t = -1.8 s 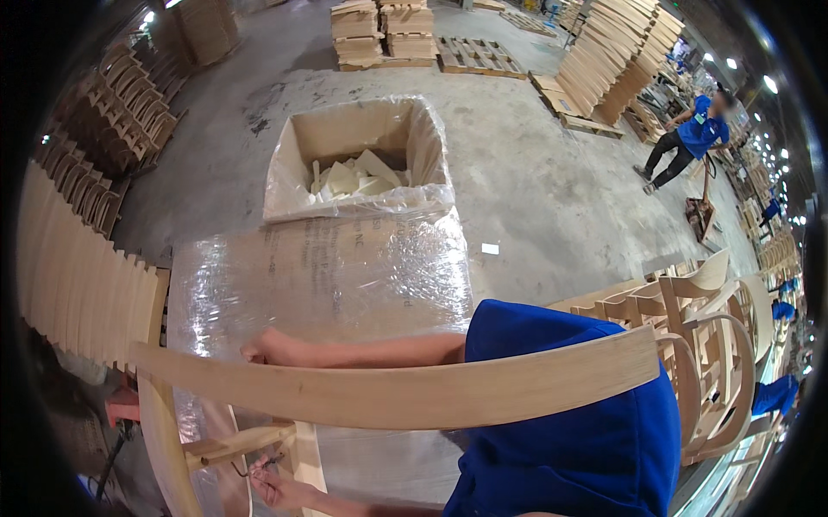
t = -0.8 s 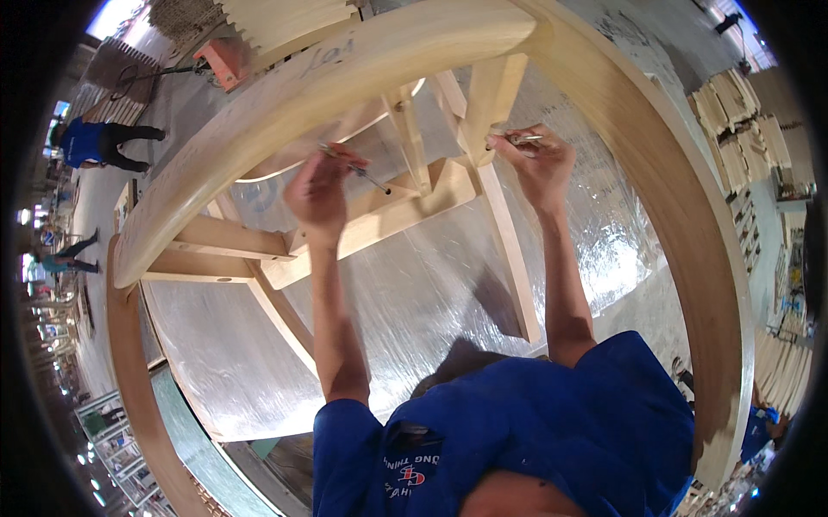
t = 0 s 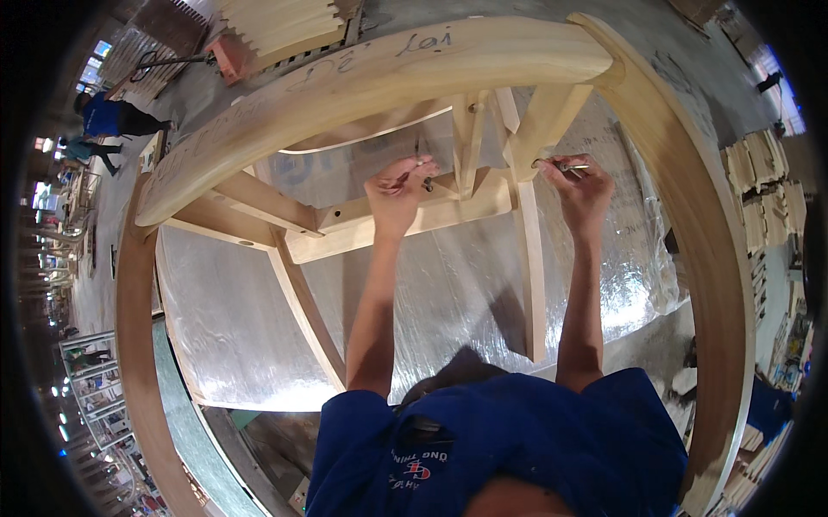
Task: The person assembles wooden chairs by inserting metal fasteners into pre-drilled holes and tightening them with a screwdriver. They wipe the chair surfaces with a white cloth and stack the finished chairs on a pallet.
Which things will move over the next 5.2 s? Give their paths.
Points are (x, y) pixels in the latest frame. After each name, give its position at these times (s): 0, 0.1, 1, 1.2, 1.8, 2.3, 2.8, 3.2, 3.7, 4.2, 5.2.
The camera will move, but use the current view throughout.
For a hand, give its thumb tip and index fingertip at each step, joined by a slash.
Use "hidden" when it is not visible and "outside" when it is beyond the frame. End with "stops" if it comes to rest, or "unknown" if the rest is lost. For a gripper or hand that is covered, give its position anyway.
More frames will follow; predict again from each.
metal hex key tool: (420, 165) (426, 168) (425, 168) (425, 155) (420, 165) (431, 172) (438, 156) (440, 161) (438, 159) (433, 168) (208, 271)
metal hex key tool: (569, 167) (571, 166) (572, 168) (573, 168) (566, 166) (568, 165) (568, 166) (568, 162) (576, 158) (576, 166) (345, 176)
left hand: (429, 165)/(427, 159) (434, 165)/(432, 160) (428, 168)/(425, 158) (432, 164)/(426, 152) (425, 164)/(432, 168) (429, 164)/(425, 166) (448, 163)/(437, 154) (445, 161)/(438, 151) (445, 159)/(441, 151) (440, 165)/(437, 161) (227, 268)/(208, 259)
right hand: (546, 165)/(557, 165) (546, 165)/(558, 164) (546, 164)/(558, 166) (547, 164)/(560, 167) (546, 165)/(557, 165) (556, 173)/(554, 163) (576, 173)/(575, 159) (572, 166)/(572, 151) (576, 165)/(579, 155) (593, 173)/(588, 161) (347, 148)/(351, 153)

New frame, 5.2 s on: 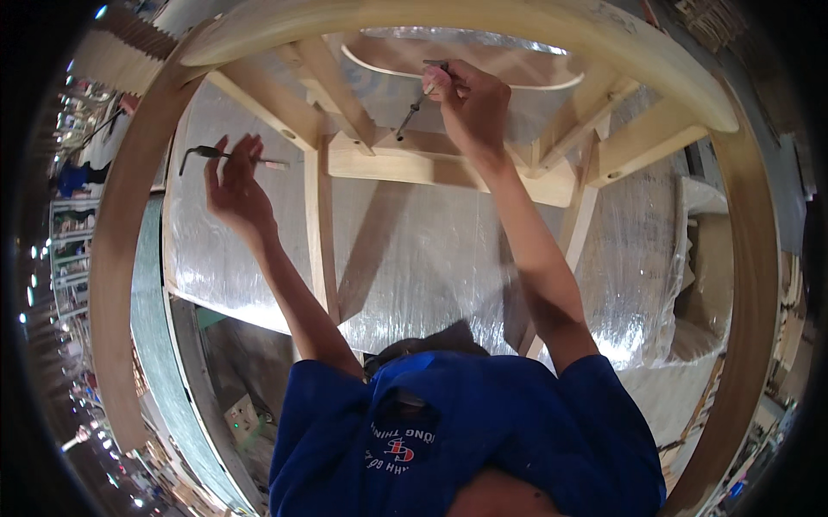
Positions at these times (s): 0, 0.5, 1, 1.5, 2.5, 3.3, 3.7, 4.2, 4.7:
metal hex key tool: (226, 155) (234, 149) (266, 137) (265, 136) (264, 138) (270, 136) (279, 134) (281, 134) (288, 136)
metal hex key tool: (420, 98) (386, 102) (402, 102) (399, 98) (393, 107) (390, 102) (391, 112) (408, 115) (400, 112)
left hand: (249, 158)/(231, 142) (249, 146)/(238, 138) (271, 128)/(260, 131) (262, 134)/(251, 133) (264, 135)/(251, 129) (269, 135)/(257, 130) (278, 139)/(266, 131) (283, 138)/(280, 128) (296, 134)/(273, 125)
right hand: (435, 70)/(434, 77) (387, 96)/(388, 86) (391, 101)/(401, 98) (385, 111)/(395, 105) (383, 105)/(396, 102) (377, 110)/(399, 106) (380, 111)/(397, 102) (393, 110)/(418, 115) (398, 111)/(403, 112)

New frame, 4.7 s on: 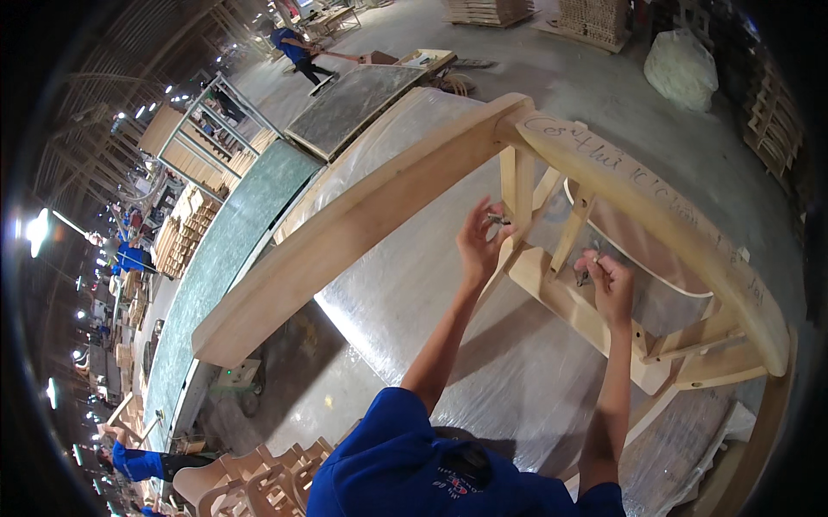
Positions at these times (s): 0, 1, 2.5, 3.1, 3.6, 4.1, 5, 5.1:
wooden chair frame with curved backrest: (582, 313) (582, 313) (582, 313) (594, 317) (496, 257) (533, 263) (336, 451) (344, 460)
wooden jig with handwriting: (673, 217) (673, 217) (673, 217) (555, 351) (407, 277) (408, 186) hidden hidden
metal hex key tool: (497, 220) (490, 224) (489, 355) hidden hidden (399, 246) hidden hidden
metal hex key tool: (590, 261) (594, 272) (495, 350) hidden hidden (424, 216) hidden hidden
left hand: (503, 223)/(491, 202) (505, 227)/(491, 213) (493, 320)/(506, 339) (349, 242)/(426, 271) (266, 157)/(283, 152) (311, 140)/(317, 141) outside/(516, 507) outside/(520, 515)
right hand: (590, 260)/(590, 262) (589, 269)/(591, 273) (668, 385)/(668, 366) outside/(694, 509) (463, 330)/(485, 322) (463, 234)/(491, 239) (218, 485)/(244, 496) (221, 489)/(245, 501)

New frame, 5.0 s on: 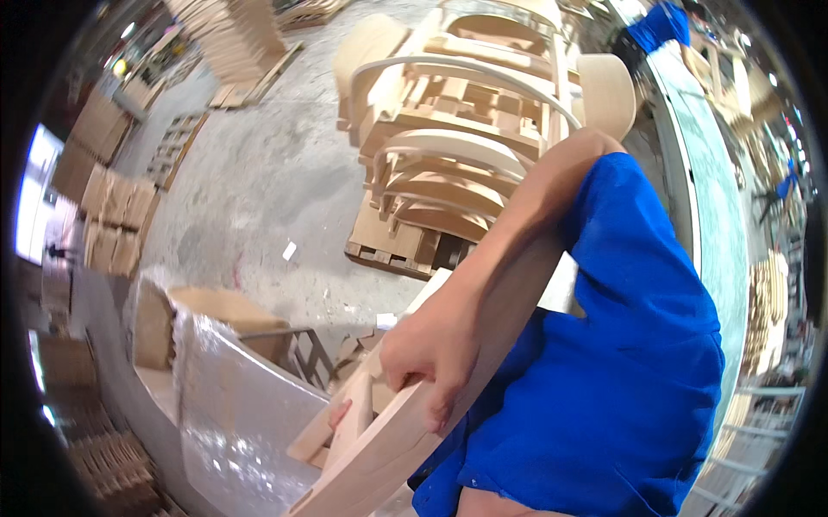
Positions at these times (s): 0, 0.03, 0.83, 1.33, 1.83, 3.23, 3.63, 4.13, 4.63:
wooden chair frame with curved backrest: (388, 420) (373, 421) (218, 243) (156, 91) outside (444, 49) (452, 43) (450, 43) (443, 42)
left hand: (258, 415)/(243, 422) (252, 409)/(238, 416) (177, 294)/(145, 273) unknown
right hand: (414, 427)/(390, 408) (410, 418)/(384, 402) (375, 324)/(376, 253) (434, 153)/outside (560, 75)/(571, 42) (504, 113)/(514, 104) (538, 128)/(547, 114) (522, 126)/(533, 114) (519, 124)/(529, 111)

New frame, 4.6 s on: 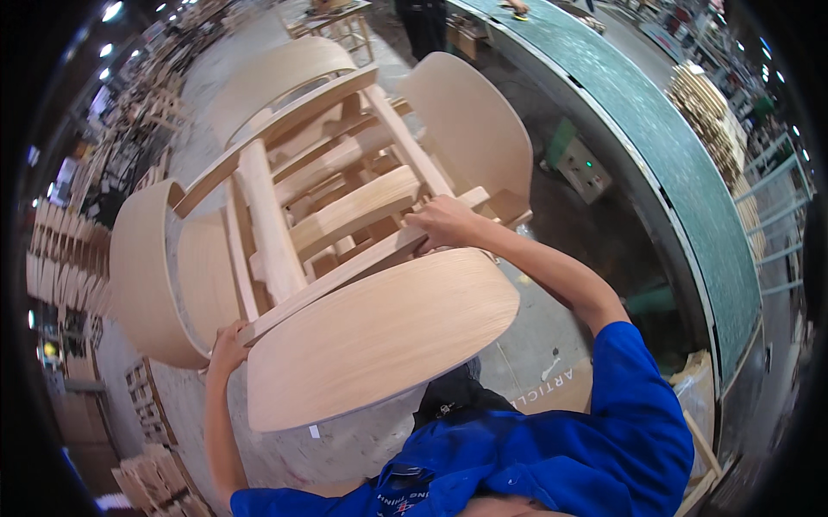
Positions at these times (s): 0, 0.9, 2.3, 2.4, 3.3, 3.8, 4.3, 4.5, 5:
wooden chair frame with curved backrest: (272, 226) (264, 209) stops
left hand: (259, 344)/(248, 326) outside outside outside outside outside outside outside outside
right hand: (423, 252)/(421, 225) (316, 483)/(322, 482) outside outside outside outside outside outside outside

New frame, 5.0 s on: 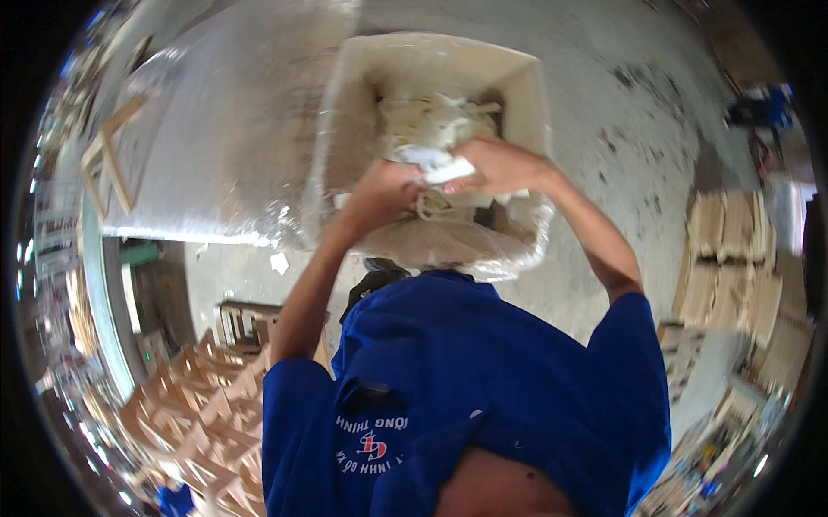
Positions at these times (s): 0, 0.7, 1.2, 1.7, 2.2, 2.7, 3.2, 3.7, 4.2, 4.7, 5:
wooden chair frame with curved backrest: hidden (208, 475) (208, 475) (208, 475) (208, 475) (201, 475) (194, 476) (169, 476) stops
bunch of white foam scraps: (433, 165) (204, 310) (160, 374) (138, 445) (166, 468) (177, 449) (177, 447) (158, 450) (146, 452) (150, 457) (161, 461)
white foam piece: hidden hidden (145, 367) (111, 354) (123, 419) (147, 437) (180, 466) (167, 467) (152, 466) stops
white foam strip: hidden hidden hidden hidden hidden hidden hidden hidden hidden (144, 443) (133, 423)
left hand: (434, 193)/(417, 185) (190, 306)/(195, 294) (151, 368)/(156, 376) (141, 447)/(138, 451) (159, 451)/(160, 458) (160, 426)/(163, 433) (163, 427)/(166, 431) (160, 457)/(161, 454) (148, 461)/(148, 458) (155, 471)/(158, 466) (158, 467)/(162, 469)
right hand: (450, 192)/(450, 177) (192, 303)/(191, 282) (155, 360)/(157, 352) (106, 348)/(108, 346) (118, 414)/(118, 412) (143, 434)/(144, 431) (180, 462)/(180, 459) (173, 470)/(175, 467) (139, 446)/(144, 446) (138, 441)/(142, 443) (124, 413)/(126, 417)

